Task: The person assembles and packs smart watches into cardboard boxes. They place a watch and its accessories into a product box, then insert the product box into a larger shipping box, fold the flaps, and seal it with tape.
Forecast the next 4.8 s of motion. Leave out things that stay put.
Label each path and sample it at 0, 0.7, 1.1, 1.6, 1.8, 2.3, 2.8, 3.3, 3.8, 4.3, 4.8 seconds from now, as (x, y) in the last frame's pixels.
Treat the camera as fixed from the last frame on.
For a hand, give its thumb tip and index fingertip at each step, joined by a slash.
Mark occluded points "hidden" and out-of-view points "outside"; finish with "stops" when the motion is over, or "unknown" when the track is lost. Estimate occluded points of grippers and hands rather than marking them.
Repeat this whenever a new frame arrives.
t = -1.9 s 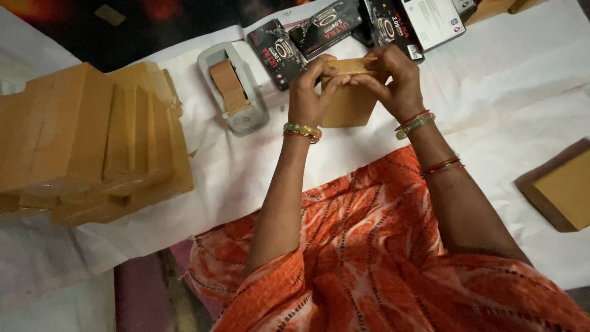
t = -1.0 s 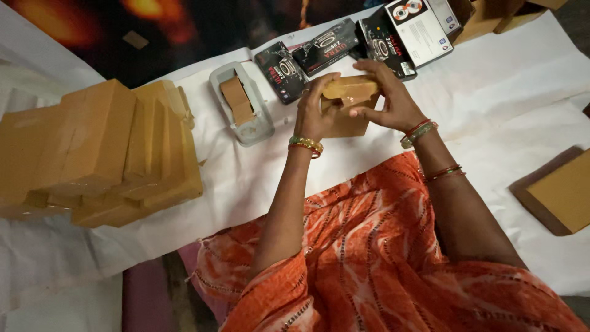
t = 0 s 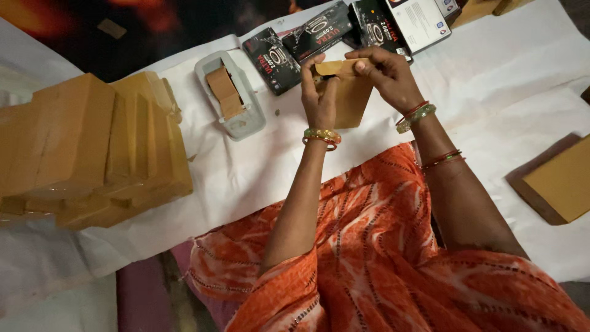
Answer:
brown cardboard shipping box: (347, 92) (346, 96) (347, 99) (352, 98) (350, 96) (346, 94) (348, 93) (328, 111) (321, 116) stops
left hand: (334, 78)/(322, 58) (331, 81)/(328, 64) (331, 74)/(332, 68) (332, 64)/(337, 62) (333, 68)/(336, 61) (328, 71)/(333, 66) (331, 68)/(329, 58) (300, 130)/(278, 112) (263, 134)/(234, 114) (231, 119)/(231, 80) (243, 125)/(236, 91)
right hand: (357, 66)/(349, 59) (351, 79)/(349, 61) (353, 79)/(348, 66) (346, 96)/(341, 60) (344, 88)/(342, 58) (357, 92)/(356, 67) (360, 88)/(365, 73) (361, 100)/(369, 93) (315, 104)/(322, 92) (241, 106)/(252, 106) (253, 127)/(263, 128)

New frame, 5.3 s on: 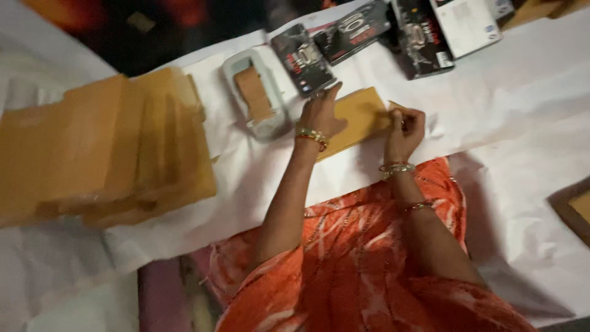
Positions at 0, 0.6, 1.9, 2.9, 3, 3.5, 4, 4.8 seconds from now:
brown cardboard shipping box: (352, 122) (334, 145) (313, 111) (317, 108) (316, 109) (320, 111) (330, 116) (325, 107)
strip of brown tape: (398, 107) (387, 92) (311, 75) (311, 77) (312, 79) (320, 89) hidden hidden
left hand: (340, 121)/(335, 82) (348, 123)/(333, 86) (304, 90)/(312, 74) (300, 79)/(303, 58) (303, 80)/(312, 67) (320, 98)/(313, 86) (288, 85)/(288, 83) (316, 82)/(307, 74)
right hand: (391, 106)/(396, 110) (384, 89)/(383, 88) (317, 90)/(319, 82) (326, 85)/(319, 72) (327, 84)/(321, 73) (332, 92)/(327, 81) (364, 129)/(359, 79) (338, 79)/(344, 86)

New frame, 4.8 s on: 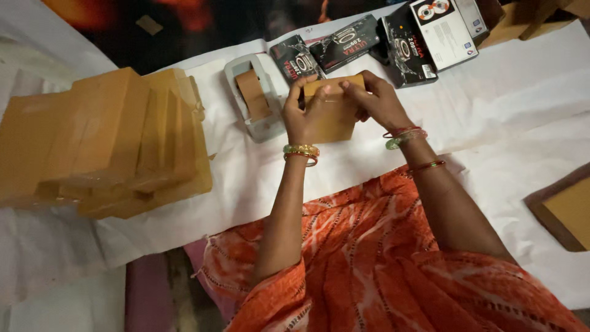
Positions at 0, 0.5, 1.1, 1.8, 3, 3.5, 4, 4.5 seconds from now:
brown cardboard shipping box: (332, 109) (333, 112) (335, 125) (335, 125) (338, 134) (330, 127) (13, 122) (43, 133)
left hand: (325, 86)/(316, 78) (321, 91)/(313, 81) (314, 131)/(295, 117) (313, 131)/(296, 115) (316, 137)/(309, 143) (301, 127)/(293, 126) outside (121, 130)/(85, 139)
right hand: (345, 84)/(350, 91) (346, 97)/(351, 92) (340, 130)/(341, 107) (360, 110)/(374, 91) (372, 108)/(368, 106) (396, 100)/(377, 98) (388, 106)/(376, 106) (377, 110)/(367, 106)

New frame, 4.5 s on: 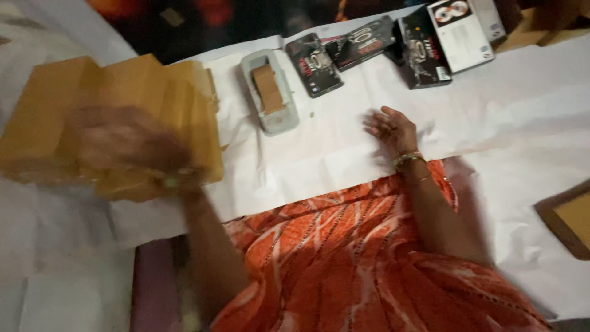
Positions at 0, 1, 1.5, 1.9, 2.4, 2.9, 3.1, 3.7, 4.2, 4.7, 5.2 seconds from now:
black Ultra smart watch box: (425, 49) (428, 37) (365, 102) (364, 100) (360, 96) (356, 96) (356, 96) (352, 99) (346, 108) (350, 142) (341, 148)
left hand: (149, 110)/(119, 115) (329, 130)/(326, 127) (335, 130)/(331, 125) (343, 128)/(335, 122) (347, 121)/(345, 116) (350, 117)/(349, 115) (352, 117)/(350, 118) (349, 113)/(345, 118) (339, 97)/(340, 112) (350, 122)/(349, 127) (346, 127)/(350, 127)
right hand: (393, 108)/(384, 105) (407, 73)/(449, 56) (350, 140)/(384, 118) (351, 133)/(381, 108) (354, 126)/(373, 106) (353, 125)/(369, 107) (354, 124)/(370, 108) (358, 121)/(366, 104) (346, 134)/(356, 105) (386, 131)/(365, 111) (352, 164)/(340, 117)

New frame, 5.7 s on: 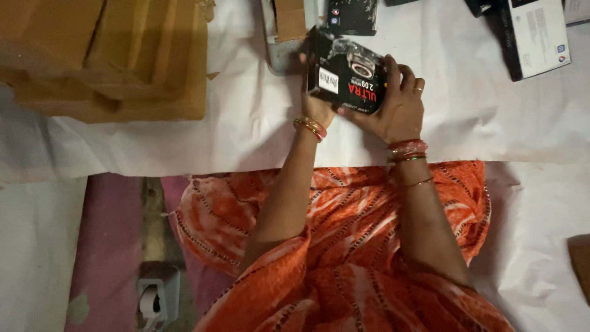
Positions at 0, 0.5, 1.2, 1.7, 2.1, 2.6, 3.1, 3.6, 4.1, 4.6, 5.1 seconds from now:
black Ultra smart watch box: (348, 72) (353, 72) (369, 68) (376, 70) (380, 66) (381, 65) (371, 71) (383, 70) (385, 72) (382, 76) (381, 79)
left hand: (312, 70)/(326, 50) (312, 57)/(338, 58) (350, 73)/(350, 55) (351, 80)/(345, 68) (342, 75)/(336, 63) (343, 75)/(336, 63) (356, 82)/(340, 62) (353, 83)/(339, 63) (352, 86)/(340, 65) (355, 93)/(339, 67) (390, 100)/(378, 92)
right hand: (340, 115)/(387, 61) (350, 113)/(390, 72) (380, 97)/(400, 71) (426, 80)/(421, 82) (472, 75)/(429, 76) (473, 74)/(427, 69) (433, 82)/(421, 65) (451, 83)/(442, 65) (489, 80)/(450, 72) (428, 84)/(445, 84) (433, 90)/(444, 95)

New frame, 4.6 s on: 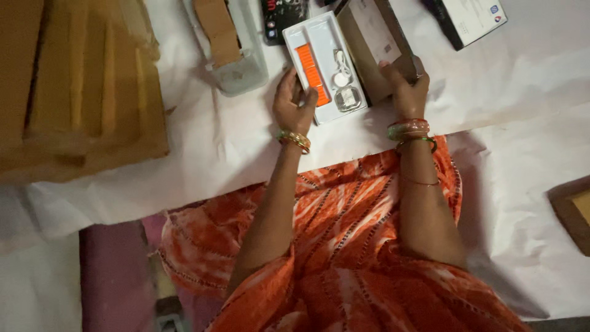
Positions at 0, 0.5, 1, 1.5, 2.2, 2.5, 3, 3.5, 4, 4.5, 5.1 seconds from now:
black Ultra smart watch box: (337, 65) (339, 68) (335, 76) (337, 75) (335, 78) (338, 75) (335, 71) (335, 67) (336, 66) (336, 64) (351, 55)
white charging cable: (341, 71) (347, 73) (303, 34) (340, 67) stops
smart watch body: (348, 99) (348, 99) (348, 99) (355, 110) (337, 98) (330, 111) (326, 115) (355, 94) (379, 93) (378, 90) (340, 81)
left hand: (315, 88)/(292, 66) (351, 88)/(337, 83) (303, 49)/(297, 46) (361, 116)/(348, 89) (340, 96)/(338, 93) (288, 69)/(333, 82) (305, 70)/(344, 80) (356, 104)/(354, 65) (372, 111)/(385, 62) (386, 110)/(380, 60) (331, 81)/(347, 86)
right hand: (383, 64)/(404, 58) (392, 68)/(407, 69) (394, 70)/(409, 77) (393, 72)/(406, 79) (387, 74)/(400, 86) (388, 72)/(403, 84) (387, 74)/(402, 86) (388, 69)/(402, 81) (388, 69)/(402, 82) (389, 67)/(402, 80) (407, 66)/(405, 59)

